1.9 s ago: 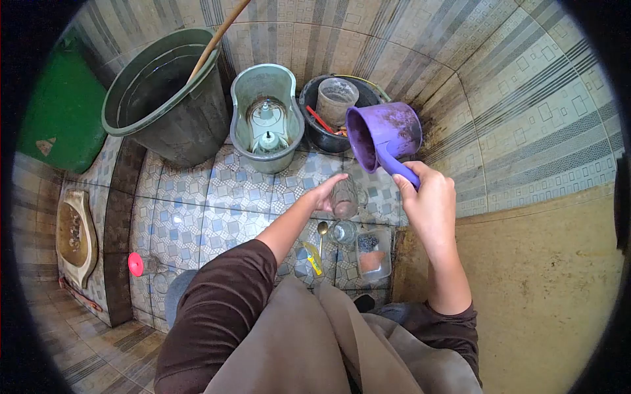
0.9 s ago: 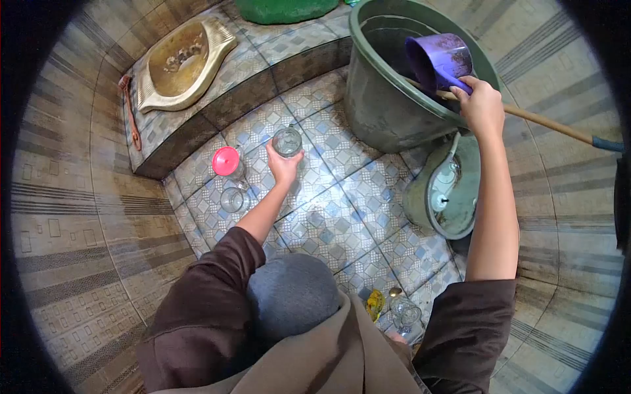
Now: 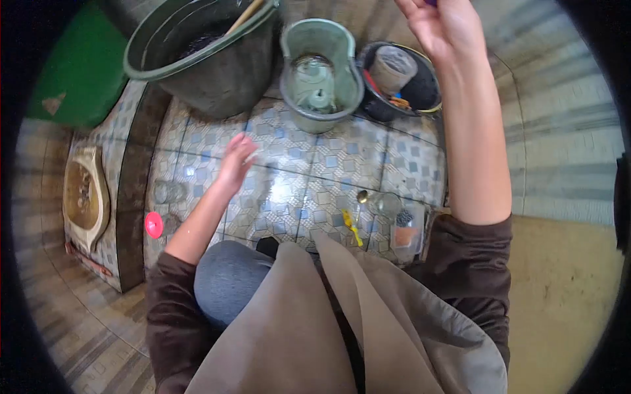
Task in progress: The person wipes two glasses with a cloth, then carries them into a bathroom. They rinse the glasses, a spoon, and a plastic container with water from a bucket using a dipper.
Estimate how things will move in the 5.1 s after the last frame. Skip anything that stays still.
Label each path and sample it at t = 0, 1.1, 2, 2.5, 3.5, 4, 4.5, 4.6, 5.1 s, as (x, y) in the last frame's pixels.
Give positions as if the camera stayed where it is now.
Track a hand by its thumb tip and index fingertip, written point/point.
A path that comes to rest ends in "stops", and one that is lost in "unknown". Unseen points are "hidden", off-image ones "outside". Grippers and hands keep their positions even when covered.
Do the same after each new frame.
purple plastic dipper: (431, 3) (456, 162) (469, 143) (475, 137) (470, 135) outside (181, 40) (182, 24) (395, 65)
clear glass mug: (386, 205) (407, 161) (401, 145) (407, 142) (413, 143) (377, 149) (346, 144) (350, 136) (381, 137)
left hand: (248, 143)/(243, 134) (411, 179)/(410, 148) (405, 124)/(416, 141) (405, 158)/(406, 128) (418, 158)/(414, 125) (384, 126)/(385, 146) (352, 92)/(375, 105) (355, 92)/(378, 110) (383, 153)/(377, 121)
right hand: outside (482, 180)/(480, 179) (496, 179)/(495, 174) (498, 175)/(498, 172) (485, 187)/(488, 179) outside (202, 28)/(212, 21) (222, 5)/(233, 4) (460, 128)/(462, 119)

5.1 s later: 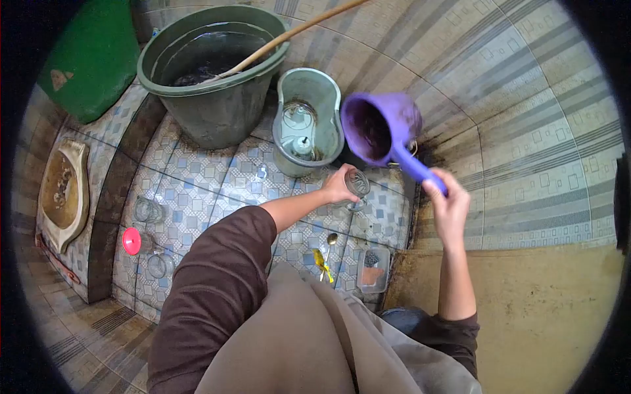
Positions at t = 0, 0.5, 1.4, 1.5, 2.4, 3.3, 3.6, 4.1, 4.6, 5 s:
purple plastic dipper: (382, 128) (422, 176) (237, 24) (217, 40) (373, 51) (403, 211) (406, 202) (402, 192) (380, 163) (403, 169)
clear glass mug: (356, 185) (374, 192) (190, 187) (174, 201) (166, 227) stops
gold metal spoon: (329, 246) (329, 246) (329, 246) (329, 246) (329, 246) (346, 224) (345, 220) (341, 212) (338, 203) (345, 184)
left hand: (357, 199)/(353, 171) (377, 204)/(372, 176) (203, 195)/(175, 181) (185, 205)/(158, 194) (203, 191)/(184, 175) (351, 223)/(348, 220) (358, 210)/(358, 211) (357, 192)/(356, 194) (349, 158)/(354, 161) (346, 159)/(347, 155)
right hand: (427, 181)/(429, 173) (435, 229)/(441, 223) (282, 63)/(287, 59) (245, 60)/(251, 52) (377, 45)/(366, 39) (427, 216)/(424, 217) (432, 212)/(428, 212) (430, 211)/(427, 209) (418, 212)/(412, 203) (412, 222)/(410, 213)

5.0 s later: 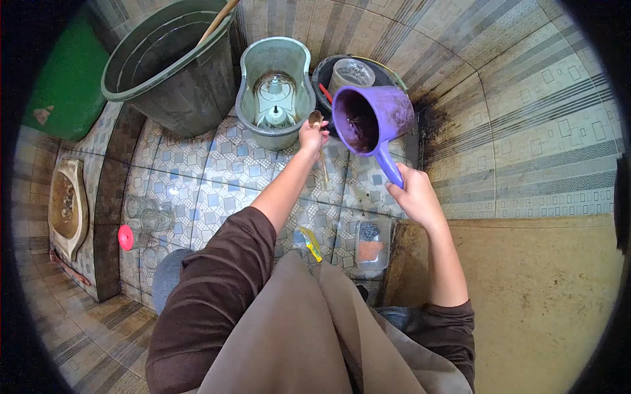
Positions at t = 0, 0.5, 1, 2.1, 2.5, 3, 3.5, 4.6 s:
purple plastic dipper: (373, 120) (375, 142) (383, 98) outside (331, 84) (340, 85) (199, 21) (156, 66)
gold metal spoon: (321, 150) (324, 139) (346, 146) (313, 143) (343, 181) (338, 180) hidden (140, 274)
left hand: (320, 122)/(322, 118) (316, 113)/(317, 110) (348, 143)/(354, 136) (319, 129)/(321, 118) (350, 147)/(352, 147) (342, 140)/(345, 146) (271, 143)/(287, 131) (146, 267)/(143, 264)
right hand: (392, 185)/(390, 175) (396, 192)/(395, 180) (392, 165)/(393, 146) (253, 51)/(258, 33) (324, 134)/(326, 121) (319, 122)/(327, 110) (235, 23)/(225, 10) (170, 218)/(166, 210)

